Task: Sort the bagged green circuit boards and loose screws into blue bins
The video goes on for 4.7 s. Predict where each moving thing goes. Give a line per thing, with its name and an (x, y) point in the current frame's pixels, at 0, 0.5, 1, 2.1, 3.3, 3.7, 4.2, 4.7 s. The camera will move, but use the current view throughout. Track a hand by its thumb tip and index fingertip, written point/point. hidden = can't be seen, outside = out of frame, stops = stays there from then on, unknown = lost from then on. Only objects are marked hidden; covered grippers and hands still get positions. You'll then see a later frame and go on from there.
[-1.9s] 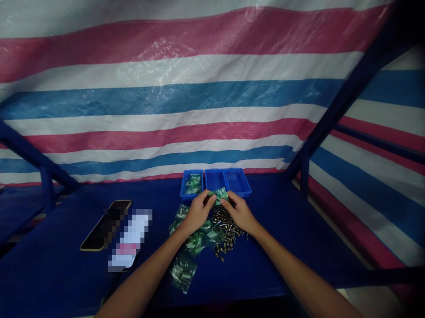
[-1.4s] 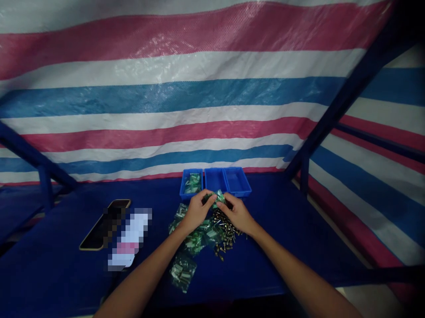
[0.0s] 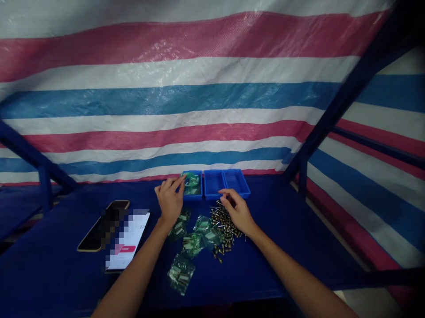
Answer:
green circuit board bag: (181, 274) (181, 274) (181, 274) (179, 274) (211, 203) (218, 199) stops
green circuit board bag: (192, 245) (192, 245) (192, 245) (192, 241) (202, 234) stops
left hand: (184, 181)/(186, 176) (191, 185)/(196, 178) (199, 189)/(200, 182) (188, 185)/(194, 179) (206, 201)/(211, 195) (215, 202)/(215, 206) stops
right hand: (223, 198)/(219, 193) (222, 198)/(218, 196) (220, 201)/(217, 200) (187, 305)/(171, 281) (217, 206)/(212, 203) (221, 199)/(220, 198) (218, 201)/(219, 203) (219, 201)/(219, 201)

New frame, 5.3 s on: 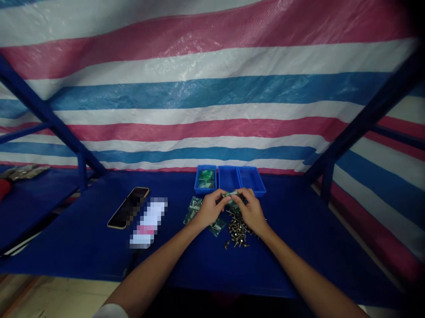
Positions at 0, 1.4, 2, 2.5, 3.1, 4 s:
green circuit board bag: (230, 197) (229, 192) (228, 193) (216, 182) (210, 177) (206, 176)
left hand: (230, 198)/(229, 199) (225, 193)/(225, 193) (225, 195)/(227, 190) (213, 189)/(215, 187) (207, 173)/(211, 172) (217, 184)/(217, 179)
right hand: (234, 195)/(233, 197) (237, 192)/(237, 194) (234, 195)/(232, 193) (234, 196)/(232, 187) (233, 197)/(230, 190) (233, 196)/(230, 197)

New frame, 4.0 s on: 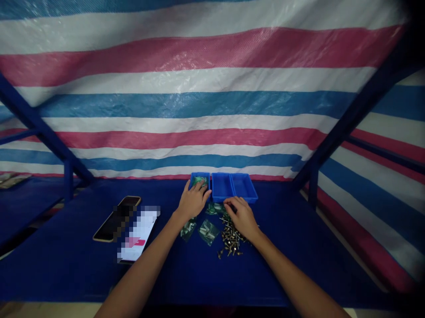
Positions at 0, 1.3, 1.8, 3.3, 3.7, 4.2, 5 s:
green circuit board bag: (214, 209) (219, 206) (222, 200) (199, 185) stops
green circuit board bag: hidden hidden hidden (212, 211) (212, 211) (212, 211) (227, 204)
left hand: (210, 192)/(211, 187) (223, 210)/(222, 202) (221, 202)/(220, 207) (205, 192)/(206, 193) (207, 194)/(207, 198) (210, 196)/(211, 193) (225, 206)/(223, 196)
right hand: (226, 204)/(223, 205) (229, 202)/(225, 204) (225, 204)/(226, 204) (228, 202)/(226, 196) (227, 202)/(225, 198) (224, 207)/(228, 208) (231, 198)/(228, 193)

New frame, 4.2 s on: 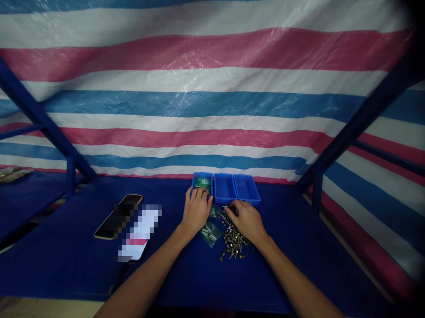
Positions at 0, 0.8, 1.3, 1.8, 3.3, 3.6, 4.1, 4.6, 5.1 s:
green circuit board bag: (216, 212) (230, 205) (227, 203) (228, 202) (223, 203) (223, 200) (224, 205) (218, 202) (203, 186)
left hand: (213, 196)/(214, 193) (228, 206)/(226, 197) (223, 201)/(222, 204) (220, 205)/(228, 197) (217, 202)/(216, 194) (215, 201)/(221, 196) (219, 201)/(219, 206) (218, 202)/(217, 204) (194, 191)/(201, 182)
right hand: (227, 208)/(231, 209) (234, 199)/(231, 194) (232, 202)/(232, 193) (237, 201)/(232, 199) (231, 202)/(232, 199) (231, 203)/(227, 199) (231, 201)/(229, 206) (231, 202)/(227, 200) (230, 203)/(226, 200)

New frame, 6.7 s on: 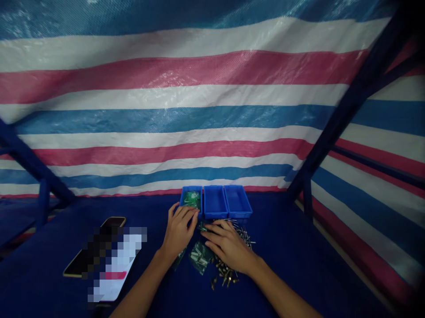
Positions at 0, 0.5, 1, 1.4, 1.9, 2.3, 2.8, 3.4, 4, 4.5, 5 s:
green circuit board bag: (203, 229) (214, 216) (212, 221) (214, 223) (214, 224) (214, 224) (214, 223) (214, 216) (214, 219) (213, 220) (214, 224)
left hand: (196, 215)/(202, 211) (209, 222)/(209, 209) (211, 220)/(212, 223) (211, 221)/(212, 224) (212, 222)/(208, 230) (212, 222)/(211, 229) (205, 222)/(210, 213) (207, 219)/(210, 214) (208, 219)/(210, 220) (213, 223)/(212, 223) (209, 220)/(204, 232)
right hand: (208, 244)/(198, 232) (222, 219)/(219, 218) (218, 221)/(221, 220) (218, 221)/(223, 218) (218, 222)/(222, 217) (218, 223)/(221, 217) (223, 217)/(217, 216) (220, 218)/(220, 221) (219, 220)/(218, 217) (219, 219)/(221, 225) (220, 222)/(221, 231)

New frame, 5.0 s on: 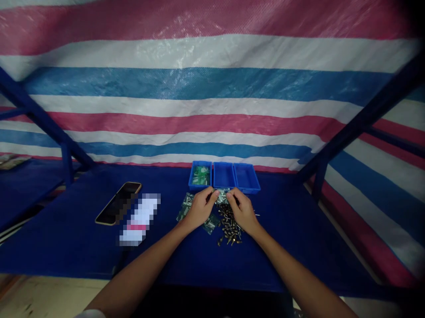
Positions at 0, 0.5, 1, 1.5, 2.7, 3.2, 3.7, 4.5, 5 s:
green circuit board bag: (222, 196) (223, 200) (224, 195) (222, 192) (223, 192) (221, 192) (221, 193) (218, 196) (203, 175)
left hand: (218, 192)/(212, 202) (219, 193)/(217, 202) (218, 192)/(216, 201) (219, 193)/(216, 200) (220, 193)/(218, 199) (224, 202)/(225, 190) (219, 195)/(223, 187) (222, 198)/(222, 196) (203, 183)/(208, 176)
right hand: (229, 194)/(229, 202) (228, 194)/(233, 205) (227, 195)/(229, 203) (226, 195)/(229, 202) (226, 194)/(227, 198) (228, 193)/(229, 191) (225, 196)/(222, 191) (229, 194)/(226, 195) (231, 193)/(229, 187)

